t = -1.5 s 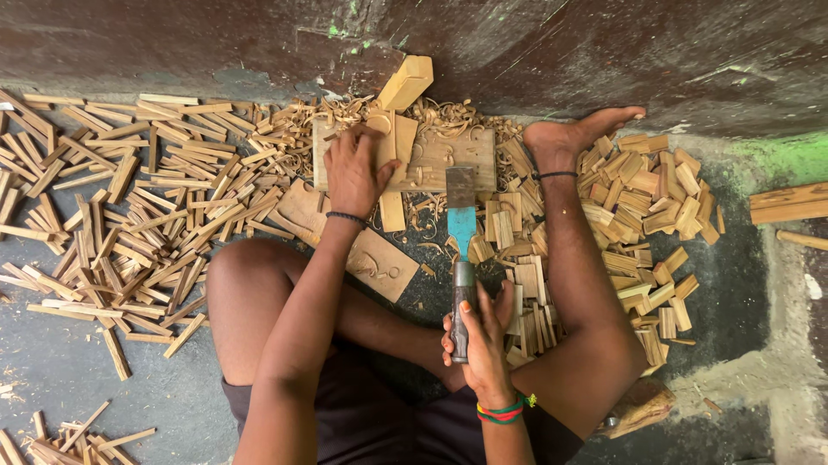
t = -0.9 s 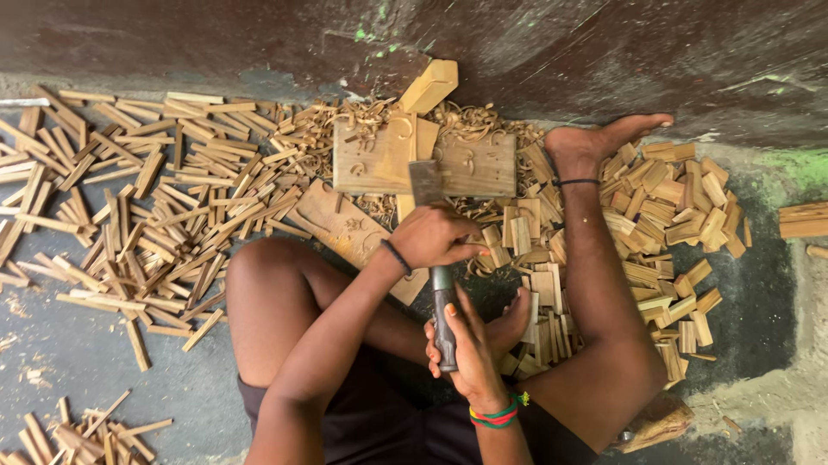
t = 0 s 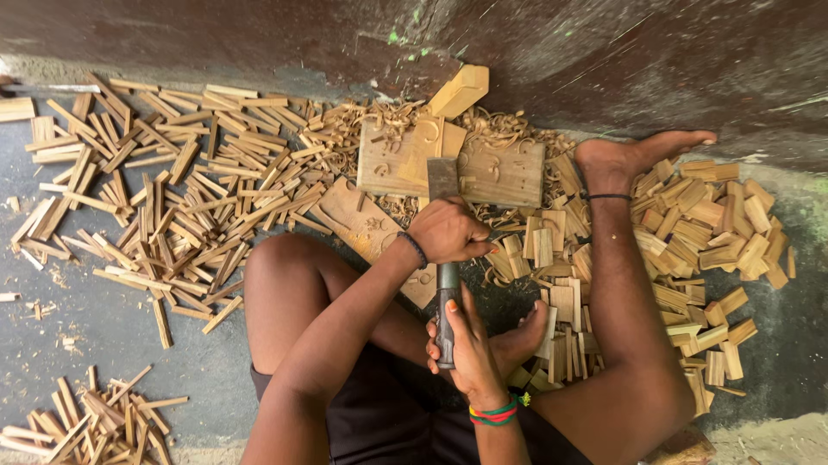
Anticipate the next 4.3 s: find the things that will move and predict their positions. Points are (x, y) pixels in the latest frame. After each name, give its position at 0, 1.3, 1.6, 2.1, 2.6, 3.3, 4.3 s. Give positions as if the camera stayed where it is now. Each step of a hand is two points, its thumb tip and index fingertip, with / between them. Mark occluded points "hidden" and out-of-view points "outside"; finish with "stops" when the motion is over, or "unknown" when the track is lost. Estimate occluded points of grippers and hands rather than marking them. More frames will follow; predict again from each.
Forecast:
chisel with teal blade: (446, 261) (453, 225) (486, 214) (497, 260) (475, 232) (521, 212) (539, 218)
thin wooden stick: (440, 141) hidden hidden (461, 147) (477, 158) (121, 371) hidden
left hand: (492, 249)/(460, 243) (494, 209)/(478, 204) (435, 192)/(419, 172) (463, 169)/(443, 144) (462, 165)/(456, 151) (148, 366)/(137, 373) (214, 231)/(196, 228)
right hand: (451, 304)/(452, 278) (463, 264)/(452, 260) (499, 252)/(479, 248) (492, 290)/(487, 282) (454, 266)/(458, 263) (500, 238)/(501, 237) (515, 250)/(518, 249)

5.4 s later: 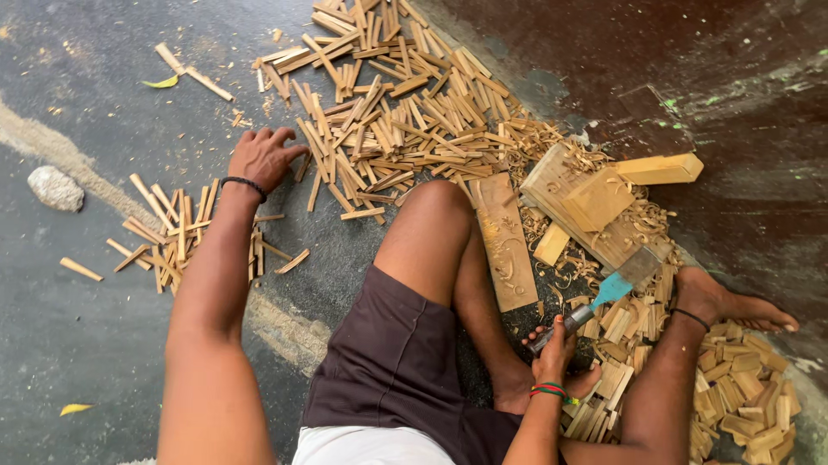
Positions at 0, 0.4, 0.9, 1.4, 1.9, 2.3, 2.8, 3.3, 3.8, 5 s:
chisel with teal blade: (593, 305) (592, 307) (593, 304) (579, 306) (554, 303) (544, 299) (544, 299) (545, 296) (545, 295) (562, 313)
thin wooden stick: hidden hidden hidden (297, 180) (390, 200) (461, 215) (546, 234) (572, 231) (559, 194) (594, 193)
small square wooden plate: (598, 199) (598, 199) (598, 199) (598, 199) (598, 199) (571, 194) (603, 200) stops
left hand: (290, 152)/(309, 145) (307, 190)/(298, 179) (304, 171)/(311, 160) (301, 188)/(287, 184) (552, 221)/(534, 211) (543, 174)/(523, 168) (527, 237)/(522, 227) (558, 239)/(548, 233) (555, 202)/(540, 194) (601, 330)/(605, 307)
right hand: (560, 317)/(561, 317) (558, 320)/(559, 320) (559, 316)/(561, 316) (545, 313)/(542, 317) (521, 315)/(518, 316) (511, 313)/(507, 314) (511, 310)/(509, 313) (511, 309)/(509, 310) (511, 307)/(508, 310) (541, 357)/(556, 342)

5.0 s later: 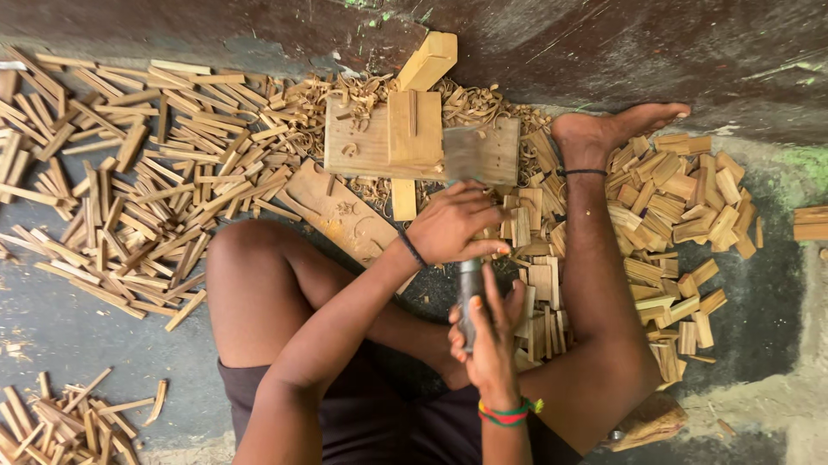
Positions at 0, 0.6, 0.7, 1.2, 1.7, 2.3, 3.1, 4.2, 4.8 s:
chisel with teal blade: (468, 245) (444, 248) (445, 248) (446, 246) (442, 245) (431, 233) (428, 205) (438, 226) (440, 225)
left hand: (503, 246)/(500, 216) (489, 237)/(464, 235) (490, 238)/(464, 235) (489, 237)/(476, 232) (485, 230)/(454, 228) (468, 213)/(448, 215) (462, 197)/(453, 197) (481, 211)/(458, 209) (476, 205)/(451, 208)
right hand: (475, 298)/(488, 268) (457, 303)/(464, 271) (458, 302)/(465, 271) (463, 298)/(466, 268) (457, 299)/(462, 268) (432, 288)/(447, 256) (429, 268)/(444, 240) (450, 278)/(458, 247) (442, 275)/(454, 244)

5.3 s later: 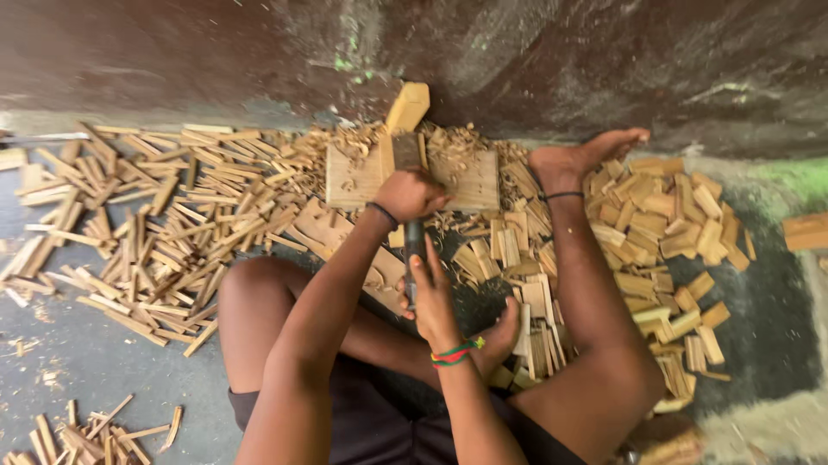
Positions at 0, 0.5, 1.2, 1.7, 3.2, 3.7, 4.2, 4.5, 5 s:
chisel with teal blade: (411, 220) (474, 240) (450, 255) (451, 254) (450, 265) (444, 264) (434, 269) (433, 270) (425, 260)
left hand: (448, 201)/(436, 202) (408, 200)/(397, 184) (410, 175)/(410, 162) (412, 172)/(413, 163) (482, 238)/(465, 220) (481, 243)/(465, 238) (474, 243)/(448, 242) (473, 243)/(447, 243) (464, 235)/(446, 235)
right hand: (413, 259)/(424, 236) (476, 279)/(479, 259) (455, 300)/(466, 275) (454, 297)/(464, 273) (465, 318)/(472, 290) (460, 313)/(466, 285) (446, 317)/(453, 292) (437, 323)/(450, 293) (425, 302)/(440, 275)

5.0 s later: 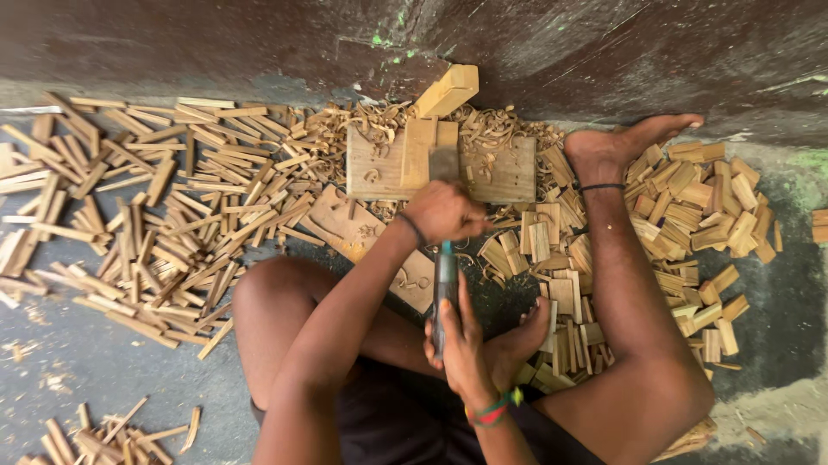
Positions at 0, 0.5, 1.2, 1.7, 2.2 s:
chisel with teal blade: (445, 249) (449, 210) (488, 247) (493, 252) (466, 257)
left hand: (487, 223)/(468, 222) (496, 191)/(481, 185) (442, 171)/(422, 131) (449, 170)/(423, 125) (511, 246)/(494, 234)
right hand: (447, 296)/(460, 265) (458, 254)/(463, 228) (496, 298)/(499, 271) (500, 303)/(504, 274) (480, 309)/(483, 278)

